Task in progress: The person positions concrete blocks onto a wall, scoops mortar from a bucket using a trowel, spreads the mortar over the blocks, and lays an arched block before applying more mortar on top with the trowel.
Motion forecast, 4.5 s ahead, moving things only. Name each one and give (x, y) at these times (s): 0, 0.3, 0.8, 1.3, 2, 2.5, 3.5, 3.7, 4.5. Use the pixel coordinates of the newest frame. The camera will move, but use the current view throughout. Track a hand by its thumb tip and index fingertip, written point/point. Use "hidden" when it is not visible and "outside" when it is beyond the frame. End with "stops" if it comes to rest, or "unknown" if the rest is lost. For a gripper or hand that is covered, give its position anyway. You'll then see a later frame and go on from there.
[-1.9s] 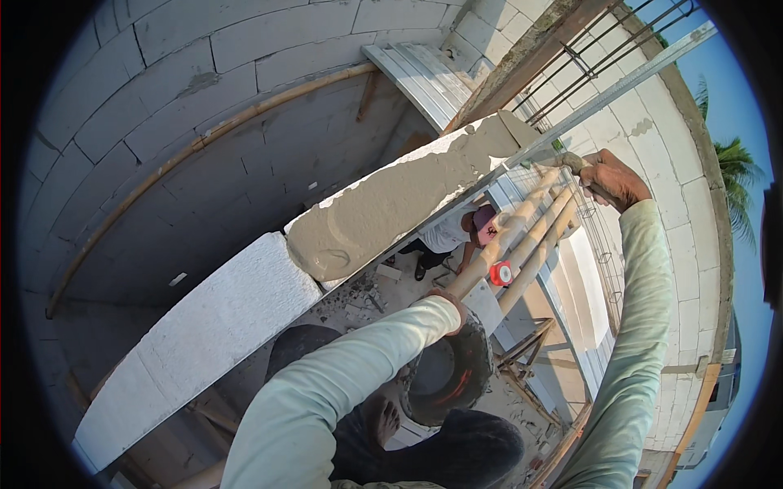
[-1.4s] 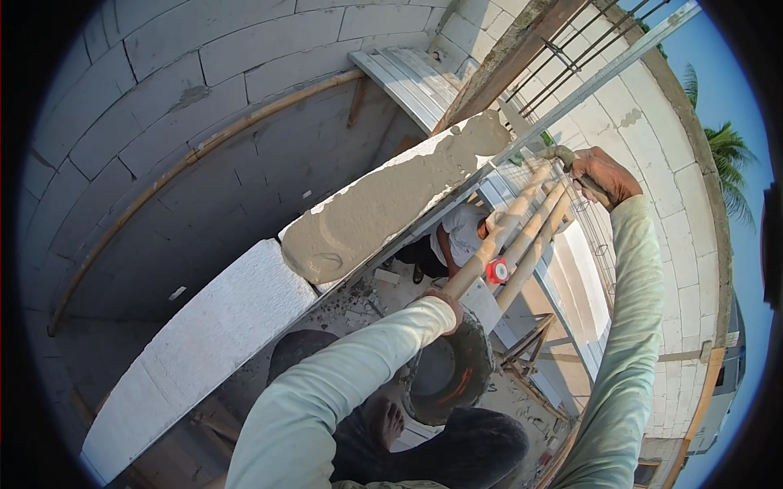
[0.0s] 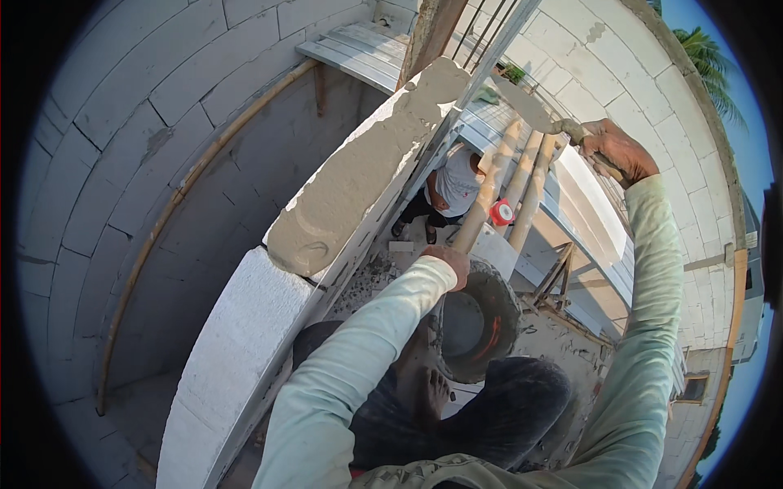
mortar trowel with wooden handle: (551, 125) (566, 247) (520, 318) (494, 298) (469, 304) (480, 334) (521, 324) (527, 298) (464, 116)
left hand: (452, 272)/(451, 266) (443, 230)/(433, 226) (455, 267)/(446, 257) (445, 273)/(446, 269) (447, 270)/(442, 269) (452, 272)/(447, 266) (450, 246)/(451, 240) (444, 250)/(444, 246) (451, 295)/(449, 281)
right hand: (586, 142)/(590, 143) (602, 270)/(601, 256) (540, 327)/(541, 326) (503, 309)/(506, 308) (486, 328)/(489, 312) (503, 345)/(505, 331) (548, 349)/(550, 324) (559, 329)/(559, 305) (493, 123)/(476, 145)

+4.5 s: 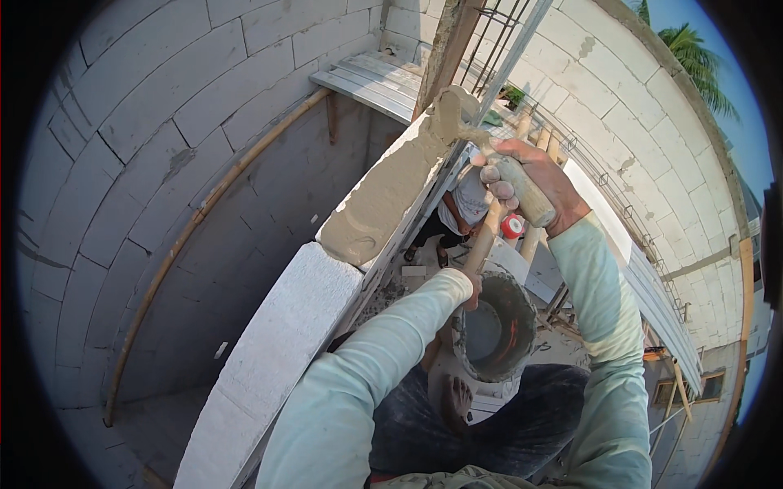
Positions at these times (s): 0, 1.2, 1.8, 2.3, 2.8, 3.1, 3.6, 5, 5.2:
mortar trowel with wooden handle: (475, 137) (474, 124) (483, 139) (464, 174) (439, 234) (414, 289) (420, 244) (521, 313) (516, 310)
right hand: (498, 141)/(486, 160) (499, 123)/(481, 148) (498, 157)/(491, 149) (489, 202)/(486, 194) (481, 277)/(487, 235) (481, 324)/(472, 272) (491, 284)/(472, 229) (546, 329)/(541, 323) (524, 323)/(525, 325)

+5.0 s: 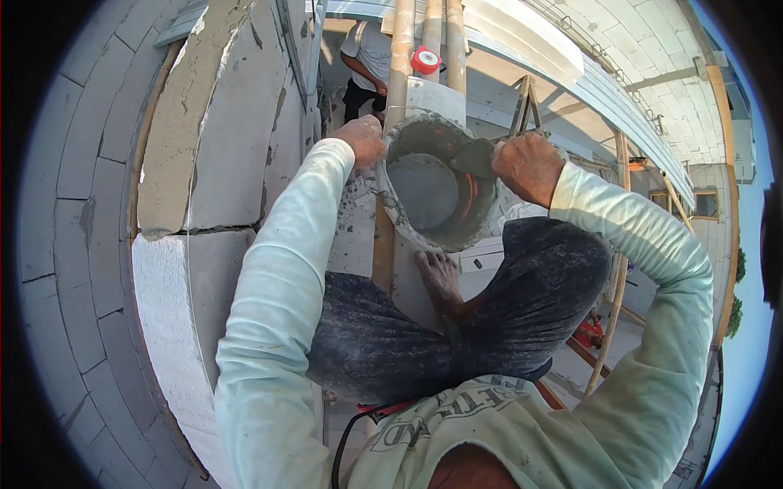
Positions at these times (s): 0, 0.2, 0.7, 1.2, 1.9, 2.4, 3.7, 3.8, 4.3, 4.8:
mortar trowel with wooden handle: (489, 156) (483, 154) (464, 171) (478, 190) (535, 112) (285, 20) (301, 99) (302, 95) outside (525, 114)
mortar bucket with wire handle: (438, 183) (462, 179) (460, 179) (464, 180) (462, 174) stops
left hand: (393, 143)/(403, 124) (400, 144)/(396, 142) (392, 153)/(397, 146) (401, 138)/(395, 125) (446, 191)/(440, 181) (474, 219)/(472, 199) (478, 202)/(475, 191) (478, 205)/(477, 192) (469, 206)/(470, 203) (411, 144)/(393, 128)
right hand: (527, 170)/(519, 164) (499, 168)/(501, 170) (489, 174)/(482, 161) (519, 195)/(499, 178) (580, 137)/(562, 112) outside (392, 67)/(355, 35) (396, 64)/(358, 30) outside (564, 134)/(554, 105)

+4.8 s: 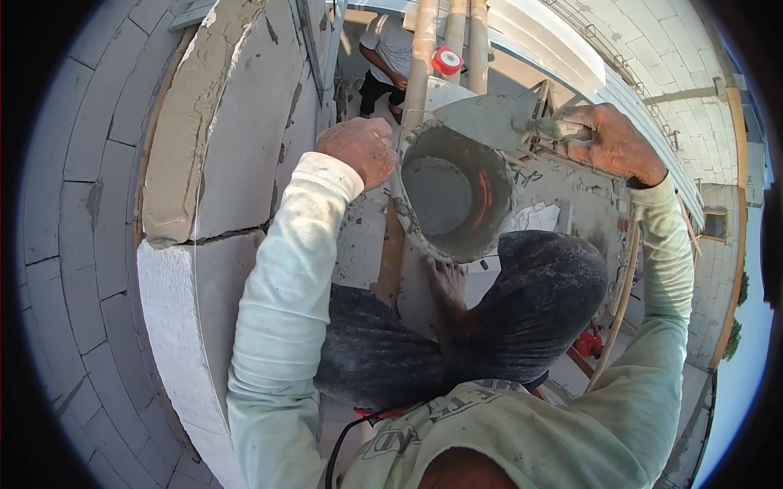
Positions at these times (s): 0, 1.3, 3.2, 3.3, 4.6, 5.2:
mortar trowel with wooden handle: (520, 123) (477, 192) (242, 36) (239, 34) outside (278, 143)
left hand: (394, 157)/(376, 139) (371, 123)/(361, 96) (456, 247)/(459, 233) (456, 246)/(459, 233) (460, 228)/(463, 219) unknown
right hand: (562, 146)/(552, 114) (521, 206)/(512, 185) (274, 46)/(269, 92) (283, 41)/(273, 87) outside (399, 139)/(333, 72)

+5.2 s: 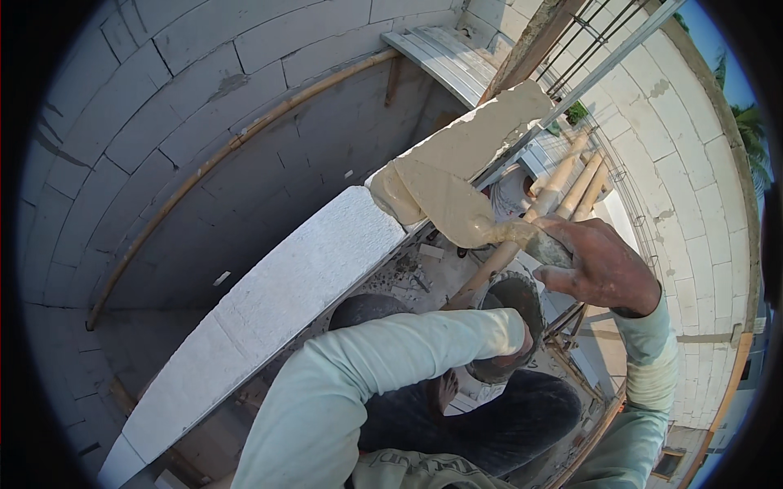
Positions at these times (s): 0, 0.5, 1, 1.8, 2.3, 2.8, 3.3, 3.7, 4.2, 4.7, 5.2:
mortar trowel with wooden handle: (489, 229) (490, 217) (484, 226) (557, 168) (619, 195) (579, 120) (576, 120) (576, 116) (576, 110) (648, 169) (554, 174)
right hand: (549, 276)/(543, 223) (556, 281)/(554, 216) (549, 278)/(545, 230) (570, 214)/(580, 177) (631, 239)/(634, 215) (608, 154)/(604, 126) (604, 149)/(599, 118) (600, 147)/(597, 123) (608, 141)/(606, 118) (661, 213)/(662, 197) (579, 218)/(586, 196)

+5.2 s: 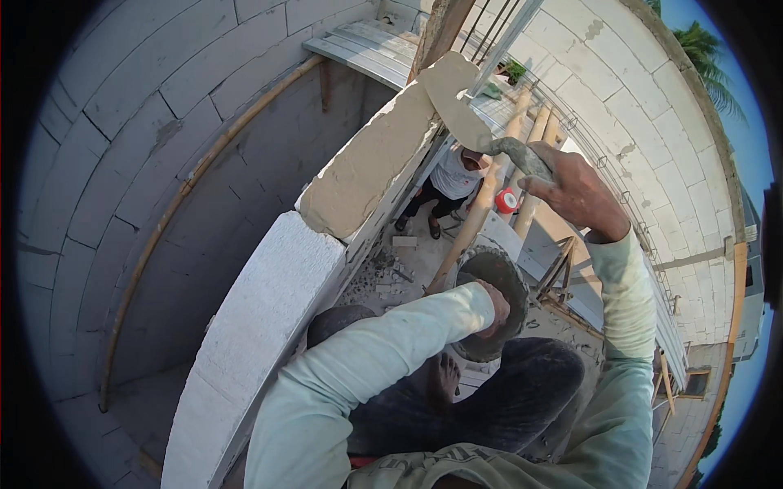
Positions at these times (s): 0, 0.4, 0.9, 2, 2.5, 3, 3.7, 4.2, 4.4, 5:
mortar trowel with wooden handle: (489, 144) (492, 185) (551, 282) (502, 322) (516, 324) stops
mortar bucket with wire handle: (491, 300) (491, 300) (491, 300) (491, 300) (491, 300) (488, 295) (505, 313) (602, 359) (605, 366) (595, 316)
left hand: (475, 324)/(479, 320) (472, 325)/(473, 317) (475, 313)/(470, 301) (462, 305)/(464, 290) (459, 263)/(463, 251) (498, 334)/(484, 329) outside unknown
right hand: (530, 180)/(533, 156) (520, 233)/(525, 186) (567, 319)/(573, 288) (514, 353)/(522, 329) (526, 290)/(534, 274) (483, 262)/(479, 241) (537, 345)/(533, 324) (627, 360)/(623, 360) (629, 342)/(626, 342) (632, 312)/(623, 306)

